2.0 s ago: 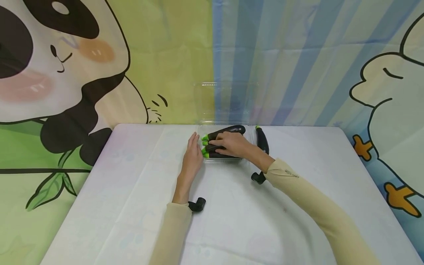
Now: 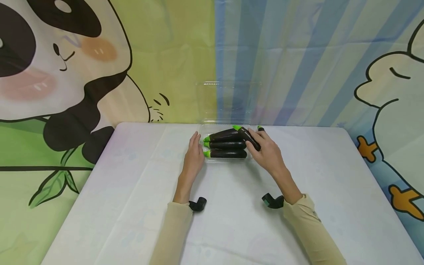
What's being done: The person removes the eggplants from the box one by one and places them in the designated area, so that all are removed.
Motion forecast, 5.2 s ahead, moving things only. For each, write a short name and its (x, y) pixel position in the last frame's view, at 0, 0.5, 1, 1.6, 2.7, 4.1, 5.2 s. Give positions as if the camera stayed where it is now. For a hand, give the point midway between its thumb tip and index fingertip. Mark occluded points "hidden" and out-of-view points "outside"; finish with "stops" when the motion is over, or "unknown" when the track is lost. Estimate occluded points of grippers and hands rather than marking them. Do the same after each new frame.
dark purple eggplant with green stem: (248, 138) (256, 135) (265, 131) (269, 131) (275, 131) (281, 135) (279, 138)
right hand: (247, 135) (257, 134) (264, 131) (270, 131) (277, 130) (283, 134) (280, 138)

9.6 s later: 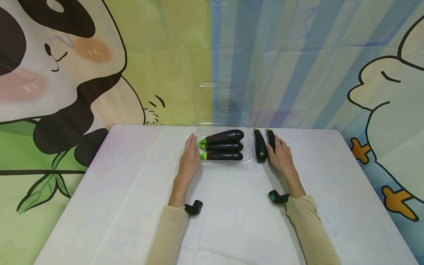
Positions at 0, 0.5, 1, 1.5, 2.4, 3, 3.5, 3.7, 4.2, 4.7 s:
right hand: (272, 140) (273, 135) (268, 131) (261, 132) (252, 136) (246, 136) (232, 134) (223, 135) (213, 138) (212, 140)

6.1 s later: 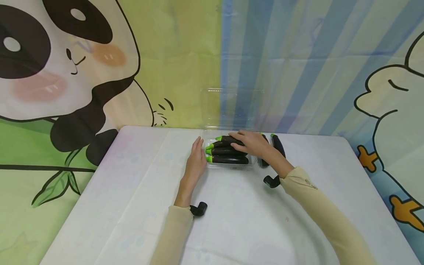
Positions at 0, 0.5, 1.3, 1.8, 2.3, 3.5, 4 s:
dark purple eggplant with green stem: (234, 141) (240, 145) (267, 144) (282, 145) (288, 143) (295, 143) (298, 142)
right hand: (229, 141) (237, 146) (266, 146) (281, 145) (287, 143) (295, 143) (297, 144)

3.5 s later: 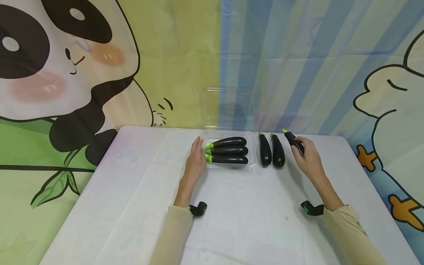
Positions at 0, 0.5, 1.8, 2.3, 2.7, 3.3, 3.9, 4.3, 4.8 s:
dark purple eggplant with green stem: (295, 143) (298, 142) (289, 147) (289, 147) (289, 147) stops
right hand: (294, 142) (296, 143) (292, 143) (291, 144) (290, 144) (291, 145) (289, 144) (272, 141) (237, 150)

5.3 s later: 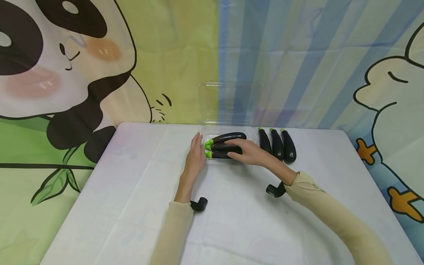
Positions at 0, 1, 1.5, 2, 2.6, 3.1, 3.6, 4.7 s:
dark purple eggplant with green stem: (226, 155) (226, 155) (226, 155) (226, 154) (224, 152) (230, 147) (245, 155) (264, 161)
right hand: (226, 149) (214, 153) (216, 155) (215, 155) (214, 153) (222, 146) (242, 155) (260, 160)

